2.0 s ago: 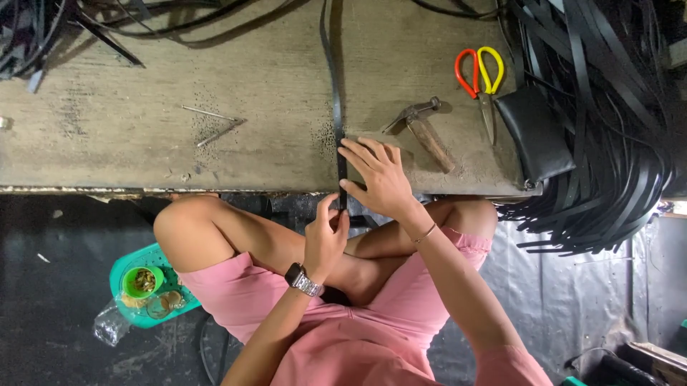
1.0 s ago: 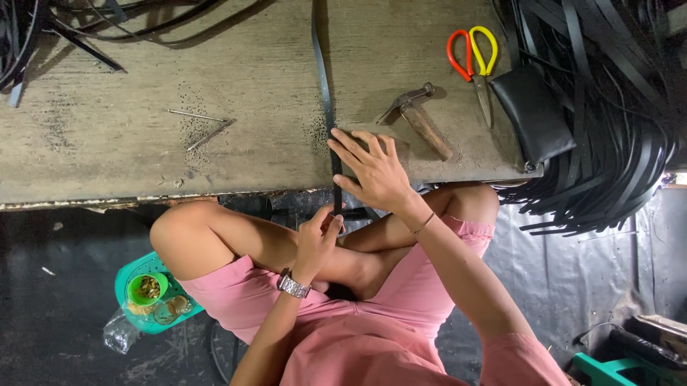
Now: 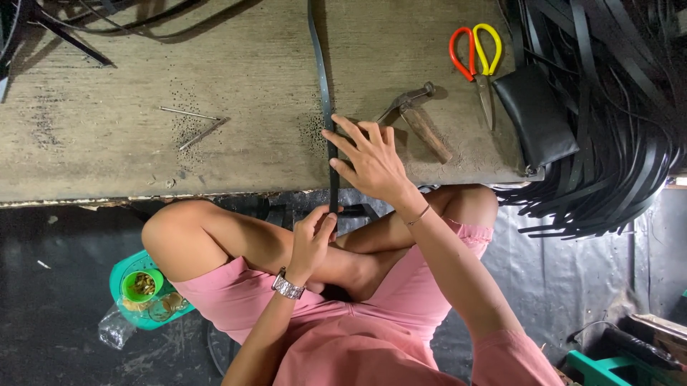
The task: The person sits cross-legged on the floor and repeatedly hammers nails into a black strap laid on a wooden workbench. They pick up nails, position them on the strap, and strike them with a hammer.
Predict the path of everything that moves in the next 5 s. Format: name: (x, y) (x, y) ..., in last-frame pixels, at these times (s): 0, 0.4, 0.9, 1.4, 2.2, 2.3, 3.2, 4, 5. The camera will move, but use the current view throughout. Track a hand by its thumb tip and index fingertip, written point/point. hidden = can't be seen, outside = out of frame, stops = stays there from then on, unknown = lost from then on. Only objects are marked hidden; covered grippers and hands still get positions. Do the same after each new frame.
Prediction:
thin metal punch (nail): (202, 135) (202, 135) (202, 135) (202, 135) (202, 135) (202, 135) (202, 135) (209, 123) (302, 128)
left hand: (332, 215)/(343, 211) (332, 193)/(344, 208) (332, 189)/(345, 205) (273, 183)/(274, 183) (175, 142)/(172, 118) (171, 144)/(160, 118) (200, 125)/(190, 114) (203, 133)/(196, 138) (305, 131)/(302, 121)
right hand: (330, 162)/(323, 133) (331, 160)/(325, 132) (330, 170)/(325, 135) (327, 171)/(324, 128) (312, 154)/(312, 118) (312, 157)/(320, 118) (326, 155)/(323, 122) (317, 179)/(318, 133) (328, 156)/(324, 124)

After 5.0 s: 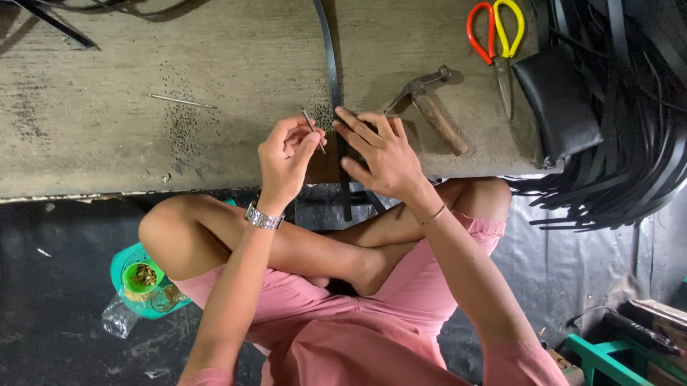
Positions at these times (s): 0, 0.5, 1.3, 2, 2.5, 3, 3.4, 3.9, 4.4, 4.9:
wooden-handled hammer: (435, 113) (435, 113) (435, 113) (435, 113) (435, 113) (435, 113) (435, 113) (435, 113) (435, 113) (433, 126)
thin metal punch (nail): (313, 131) (313, 135) (336, 136) (334, 135) (335, 137) (336, 135) (341, 137) (344, 148) (347, 155) (348, 158)
left hand: (316, 134)/(312, 122) (316, 136)/(309, 124) (333, 134)/(336, 129) (331, 135)/(334, 131) (332, 135)/(336, 131) (335, 136)/(336, 130) (341, 142)/(345, 138) (346, 150)/(349, 153) (350, 155)/(353, 156) (346, 154)/(352, 161)
right hand: (340, 159)/(335, 126) (336, 164)/(336, 124) (331, 174)/(337, 119) (331, 182)/(338, 119) (331, 182)/(338, 120) (333, 181)/(340, 120) (335, 183)/(339, 125) (334, 187)/(336, 129) (388, 155)/(400, 126) (431, 143)/(448, 139)

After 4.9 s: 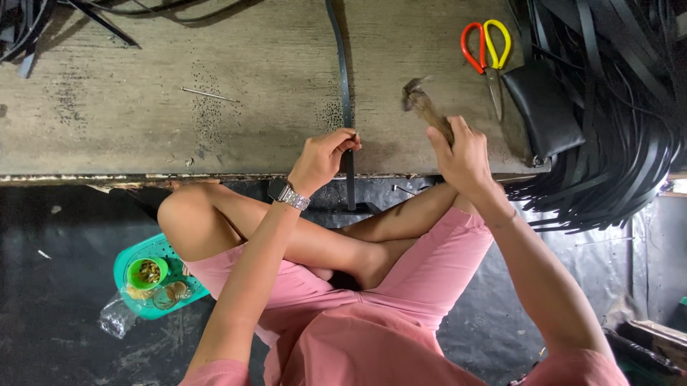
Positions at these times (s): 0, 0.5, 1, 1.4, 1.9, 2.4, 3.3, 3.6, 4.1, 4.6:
wooden-handled hammer: (430, 115) (394, 142) (397, 141) (424, 107) (428, 102) (428, 102) (428, 102) (428, 102) (419, 124) (492, 144)
thin metal punch (nail): (354, 139) (352, 140) (351, 140) (350, 134) (339, 128) (338, 127) (347, 134) (349, 133) (351, 139) (352, 140)
left hand: (352, 139)/(358, 146) (354, 141)/(356, 150) (356, 139)/(360, 150) (356, 136)/(360, 143) (345, 125)/(350, 136) (343, 122)/(348, 129) (354, 134)/(355, 140) (355, 135)/(354, 144) (354, 140)/(352, 150) (352, 141)/(354, 149)
right hand: (429, 130)/(445, 130) (398, 164)/(412, 159) (400, 161)/(414, 164) (421, 124)/(435, 111) (345, 160)/(358, 141) (346, 165)/(353, 137) (345, 163)/(359, 139) (411, 120)/(432, 95) (413, 149)/(426, 148) (397, 170)/(417, 164)

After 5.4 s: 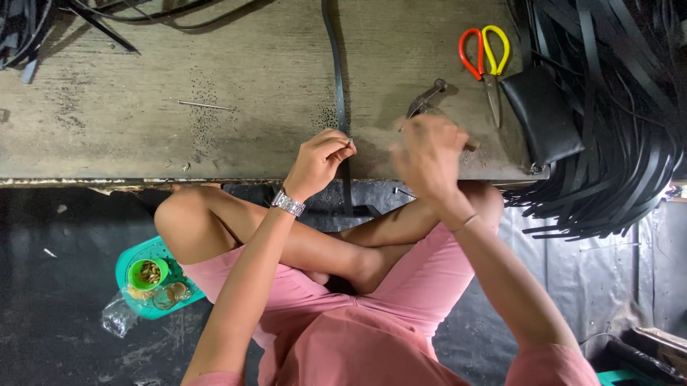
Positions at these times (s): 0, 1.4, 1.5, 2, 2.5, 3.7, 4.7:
thin metal punch (nail): (350, 144) (334, 133) (334, 133) (337, 134) (337, 135) (341, 137) (354, 140)
left hand: (354, 147)/(353, 153) (339, 132)/(342, 134) (341, 132)/(342, 134) (342, 134)/(346, 141) (344, 136)/(347, 143) (347, 138)/(350, 144) (361, 146)/(353, 152)
right hand: (396, 145)/(405, 124) (342, 173)/(348, 143) (341, 172)/(347, 144) (341, 173)/(350, 144) (343, 174)/(355, 148) (345, 169)/(353, 141) (443, 133)/(456, 116)

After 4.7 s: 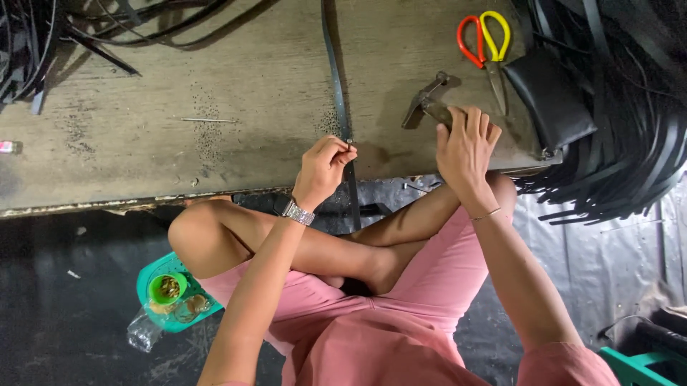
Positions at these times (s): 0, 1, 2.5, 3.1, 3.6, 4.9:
wooden-handled hammer: (439, 112) (388, 156) (423, 150) (381, 159) (432, 107) (432, 107)
thin metal punch (nail): (350, 145) (351, 153) (349, 150) (346, 155) (350, 150) (330, 142)
left hand: (357, 150)/(349, 156) (354, 152)/(353, 159) (359, 152)/(361, 162) (355, 152)/(352, 167) (357, 151)/(357, 156) (338, 139)/(343, 142)
right hand: (440, 129)/(452, 110) (385, 173)/(391, 146) (398, 157)/(413, 138) (379, 179)/(390, 162) (412, 125)/(410, 102) (340, 177)/(349, 146)

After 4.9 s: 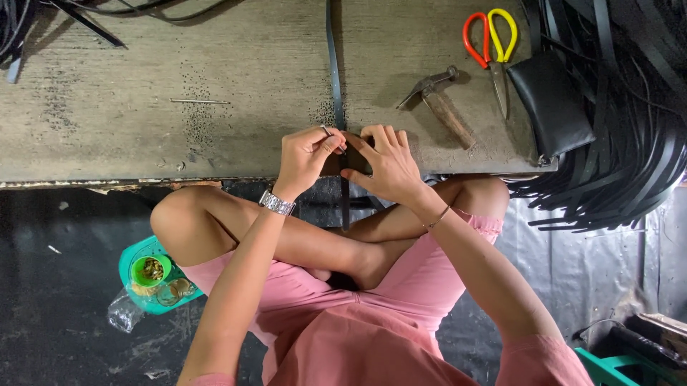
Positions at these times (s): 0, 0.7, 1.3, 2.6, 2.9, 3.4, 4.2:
wooden-handled hammer: (443, 110) (443, 110) (443, 110) (436, 144) (468, 125) (420, 113) (442, 108)
thin metal punch (nail): (331, 137) (335, 140) (338, 145) (351, 147) (348, 148) (345, 148) (337, 131)
left hand: (340, 134)/(344, 138) (345, 141)/(346, 145) (349, 146)/(349, 152) (350, 148)/(353, 157) (346, 149)/(349, 158) (349, 151)/(349, 158) (348, 134)/(345, 141)
right hand: (339, 174)/(350, 142) (340, 175)/(345, 139) (341, 176)/(351, 143) (386, 175)/(409, 172) (435, 154)/(460, 148) (409, 136)/(431, 141) (339, 165)/(352, 146)

